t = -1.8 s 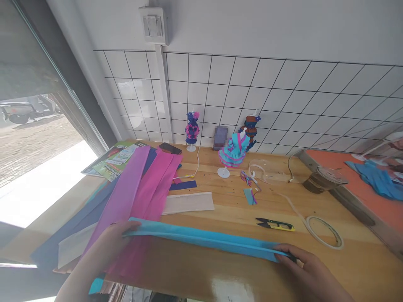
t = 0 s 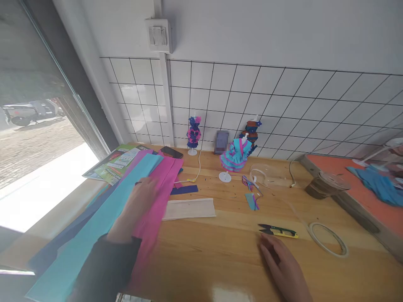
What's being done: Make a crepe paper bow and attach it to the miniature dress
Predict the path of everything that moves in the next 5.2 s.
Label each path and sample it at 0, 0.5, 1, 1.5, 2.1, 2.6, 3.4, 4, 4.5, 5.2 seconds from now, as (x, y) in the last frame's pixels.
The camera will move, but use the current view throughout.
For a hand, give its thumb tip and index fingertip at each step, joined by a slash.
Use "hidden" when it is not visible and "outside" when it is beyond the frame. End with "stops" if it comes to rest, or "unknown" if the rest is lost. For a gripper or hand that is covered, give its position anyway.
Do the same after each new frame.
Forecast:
pink crepe paper strip: hidden hidden (206, 206) (209, 227) (239, 216) (217, 244) (216, 253) (216, 249) (222, 251) (223, 253)
yellow and black thread snips: (278, 231) (278, 231) (278, 231) (278, 231) (278, 231) (278, 231) (256, 225) (224, 215) (220, 213) (220, 214)
right hand: (263, 250)/(261, 238) (265, 247)/(261, 239) (257, 251)/(255, 236) (237, 257)/(231, 249) (259, 226)/(252, 222) (244, 286)/(229, 280) (259, 225)/(252, 222) (228, 216)/(221, 220) (223, 217)/(217, 220) (224, 217)/(219, 223)

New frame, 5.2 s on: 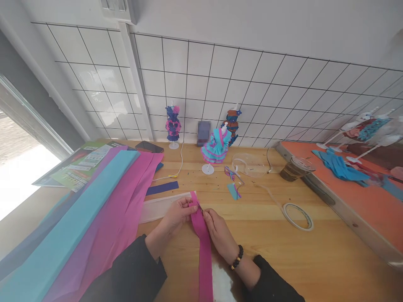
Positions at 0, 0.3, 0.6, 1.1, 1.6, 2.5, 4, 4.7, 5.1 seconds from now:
pink crepe paper strip: (205, 250) (205, 250) (205, 251) (195, 255) (194, 259) (194, 259) (196, 251) (207, 230) (204, 231)
yellow and black thread snips: (201, 210) (202, 210) (203, 210) (206, 212) (204, 217) (221, 198) (229, 198) stops
left hand: (198, 207)/(198, 202) (198, 207)/(198, 202) (199, 208)/(197, 203) (199, 211)/(197, 194) (200, 221)/(199, 195) (200, 212)/(196, 194) (191, 196)/(186, 187) (183, 182)/(183, 184) (180, 172)/(180, 168)
right hand: (205, 212)/(201, 219) (206, 212)/(201, 220) (207, 211)/(202, 220) (210, 211)/(204, 221) (209, 216)/(208, 228) (220, 200)/(218, 197) (193, 213)/(192, 198) (202, 205)/(201, 203) (202, 207)/(199, 201)

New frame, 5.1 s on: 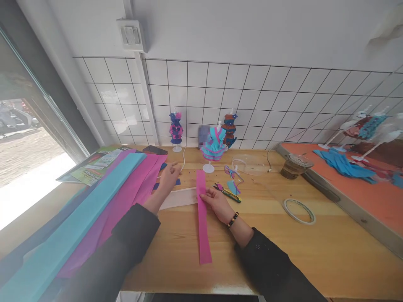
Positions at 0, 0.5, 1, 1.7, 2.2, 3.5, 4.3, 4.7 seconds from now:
pink crepe paper strip: (202, 217) (196, 214) (194, 195) (191, 192) (191, 187) stops
left hand: (181, 166)/(182, 164) (194, 186)/(196, 188) (195, 186)/(197, 189) (191, 182)/(191, 188) (198, 193)/(196, 193) (199, 197)/(201, 196) (199, 197)/(201, 198) (199, 196)/(201, 199)
right hand: (200, 195)/(198, 192) (194, 201)/(194, 196) (196, 201)/(199, 194) (199, 210)/(193, 208) (197, 208)/(192, 211) (198, 204)/(195, 209) (196, 205)/(197, 207) (197, 207)/(198, 204)

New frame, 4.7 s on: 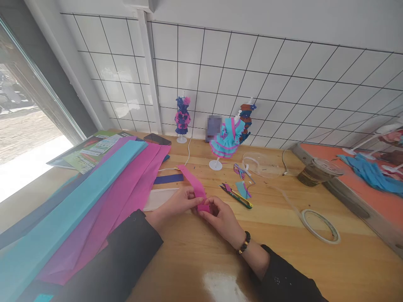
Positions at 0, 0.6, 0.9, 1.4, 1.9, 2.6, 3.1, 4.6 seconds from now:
left hand: (205, 200)/(206, 202) (205, 200)/(204, 205) (205, 200)/(205, 204) (206, 203)/(208, 201) (204, 198)/(205, 195) (205, 198)/(204, 196) (205, 196)/(205, 194) (205, 199)/(197, 191)
right hand: (201, 212)/(203, 208) (201, 210)/(203, 212) (202, 209)/(205, 212) (203, 207)/(205, 196) (203, 206)/(205, 192) (202, 207)/(207, 188) (206, 203)/(207, 187) (209, 202)/(207, 195)

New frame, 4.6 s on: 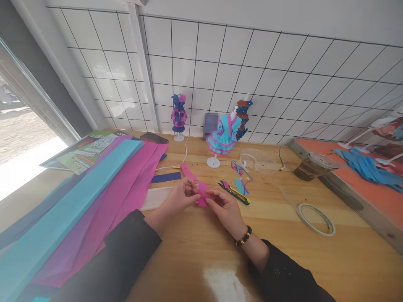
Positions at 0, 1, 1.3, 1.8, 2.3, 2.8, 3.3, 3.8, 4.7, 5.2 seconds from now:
left hand: (202, 196)/(195, 189) (205, 197)/(210, 195) (204, 197)/(210, 195) (204, 197)/(207, 198) (204, 196)/(207, 197) (203, 197)/(206, 200) (204, 197)/(205, 196) (204, 198)/(207, 196) (204, 197)/(203, 184) (203, 193)/(199, 175)
right hand: (207, 199)/(205, 193) (208, 199)/(203, 194) (208, 198)/(203, 194) (208, 199)/(203, 196) (208, 198)/(203, 196) (208, 199)/(204, 197) (209, 198)/(205, 197) (208, 198)/(206, 195) (211, 194)/(212, 183) (211, 194)/(213, 183)

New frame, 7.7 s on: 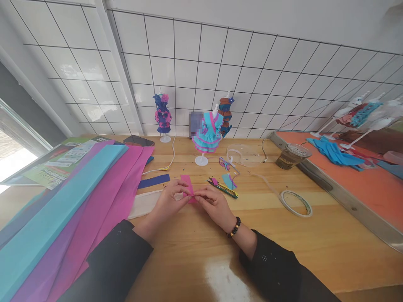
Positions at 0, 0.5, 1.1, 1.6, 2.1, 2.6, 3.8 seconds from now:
pink crepe paper strip: (190, 190) (192, 195) (193, 204) (192, 208) (193, 204) (190, 206) (190, 198)
left hand: (191, 196)/(191, 195) (195, 200)/(195, 188) (196, 201)/(194, 183) (196, 199)/(198, 203) (196, 199)/(199, 197) (195, 197)/(198, 200) (191, 193)/(195, 191)
right hand: (197, 198)/(191, 195) (197, 195)/(196, 195) (197, 195)/(193, 193) (198, 197)/(195, 196) (200, 194)/(196, 193) (198, 199)/(193, 196) (203, 195)/(199, 190)

